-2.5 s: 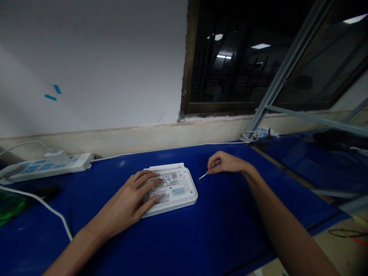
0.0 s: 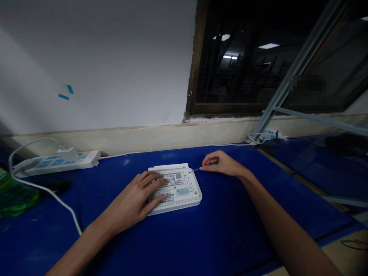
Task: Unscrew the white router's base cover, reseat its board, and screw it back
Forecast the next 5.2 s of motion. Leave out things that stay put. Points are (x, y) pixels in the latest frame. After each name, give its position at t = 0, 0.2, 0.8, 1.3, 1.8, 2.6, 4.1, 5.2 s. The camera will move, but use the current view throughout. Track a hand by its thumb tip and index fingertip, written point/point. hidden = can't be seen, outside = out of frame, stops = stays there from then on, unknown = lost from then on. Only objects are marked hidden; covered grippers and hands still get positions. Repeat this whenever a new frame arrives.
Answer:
small purple-handled screwdriver: (207, 166) (208, 164) (196, 163) (188, 159) (189, 161) stops
right hand: (202, 170)/(202, 169) (203, 168)/(204, 167) (196, 167)/(194, 167) (189, 159)/(188, 149) (186, 166)/(183, 151) (187, 161)/(186, 152) (191, 157)/(185, 149) (185, 162)/(184, 151)

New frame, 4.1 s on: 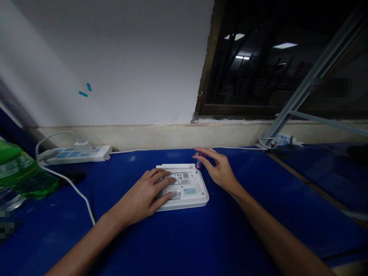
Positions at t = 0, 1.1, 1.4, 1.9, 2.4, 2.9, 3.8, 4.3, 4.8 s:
small purple-handled screwdriver: (199, 162) (200, 161) (199, 161) (198, 162) (198, 161) (202, 160) (213, 161) (206, 167) (205, 170)
tiny screw: hidden hidden hidden hidden hidden hidden (208, 184) (204, 192) (203, 193)
right hand: (199, 157)/(194, 149) (194, 162)/(193, 151) (198, 160)/(193, 147) (200, 157)/(194, 145) (198, 160)/(193, 146) (197, 166)/(197, 146) (208, 168)/(208, 143) (204, 178)/(199, 150) (200, 182)/(196, 155)

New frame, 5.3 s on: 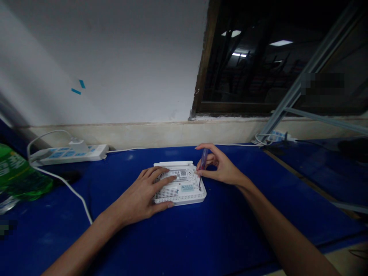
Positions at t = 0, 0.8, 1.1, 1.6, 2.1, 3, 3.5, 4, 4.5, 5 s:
small purple-handled screwdriver: (203, 165) (203, 166) (205, 164) (202, 171) stops
left hand: (172, 204)/(178, 177) (195, 220)/(201, 190) (195, 218)/(202, 189) (173, 202)/(178, 174) (173, 199)/(177, 172) unknown
right hand: (198, 175)/(196, 151) (198, 177)/(199, 155) (199, 175)/(200, 153) (198, 184)/(194, 164) (197, 170)/(194, 157) (202, 170)/(193, 160) (203, 167)/(193, 155) (204, 166)/(194, 153) (201, 168)/(194, 160) (201, 170)/(194, 163)

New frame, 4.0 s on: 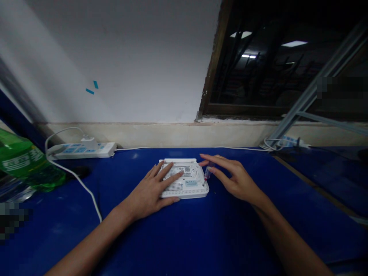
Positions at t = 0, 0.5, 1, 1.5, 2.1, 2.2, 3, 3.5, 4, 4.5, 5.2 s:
right hand: (211, 169)/(201, 155) (208, 170)/(201, 162) (208, 173)/(201, 165) (208, 173)/(201, 159) (210, 170)/(199, 161) (209, 172)/(201, 166) (210, 171)/(201, 162) (208, 172)/(200, 162) (208, 171)/(202, 164) (207, 174)/(200, 166) (210, 169)/(199, 157)

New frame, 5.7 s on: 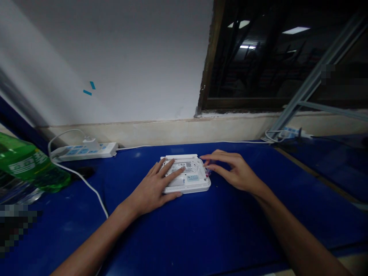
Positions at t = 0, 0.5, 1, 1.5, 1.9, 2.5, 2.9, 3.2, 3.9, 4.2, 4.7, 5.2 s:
small purple-handled screwdriver: (208, 171) (210, 169) (208, 172) (210, 169) (209, 168) (209, 168) (208, 167) (208, 167) (218, 166) (218, 165) (211, 164) (204, 167)
tiny screw: (217, 187) (217, 187) (217, 187) (217, 187) (217, 187) (217, 187) (217, 187) (217, 187) (217, 187) (209, 186) (194, 183) (189, 187)
right hand: (210, 165)/(200, 157) (209, 166)/(202, 156) (208, 169)/(201, 159) (206, 172)/(202, 160) (207, 173)/(198, 157) (206, 167)/(199, 156) (207, 167)/(198, 154) (203, 174)/(198, 157) (214, 174)/(209, 159) (214, 173)/(210, 158) (205, 168)/(210, 149) (198, 173)/(202, 154)

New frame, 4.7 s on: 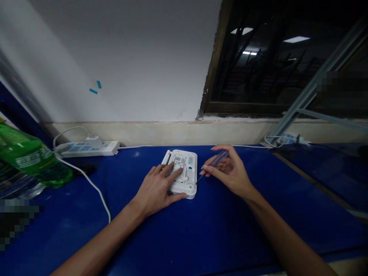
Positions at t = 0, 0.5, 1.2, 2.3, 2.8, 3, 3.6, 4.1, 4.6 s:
small purple-handled screwdriver: (212, 166) (205, 168) (192, 176) (196, 178) (194, 178) (192, 177) (195, 179) (194, 175) (193, 177)
left hand: (186, 196)/(183, 169) (187, 196)/(184, 169) (184, 197)/(185, 169) (177, 196)/(183, 169) stops
right hand: (206, 169)/(212, 151) (199, 174)/(203, 156) (190, 184)/(186, 164) (194, 171)/(192, 164) (194, 172)/(189, 164) (196, 172)/(186, 160) (195, 173)/(188, 162) (197, 171)/(188, 154) (195, 174)/(185, 159)

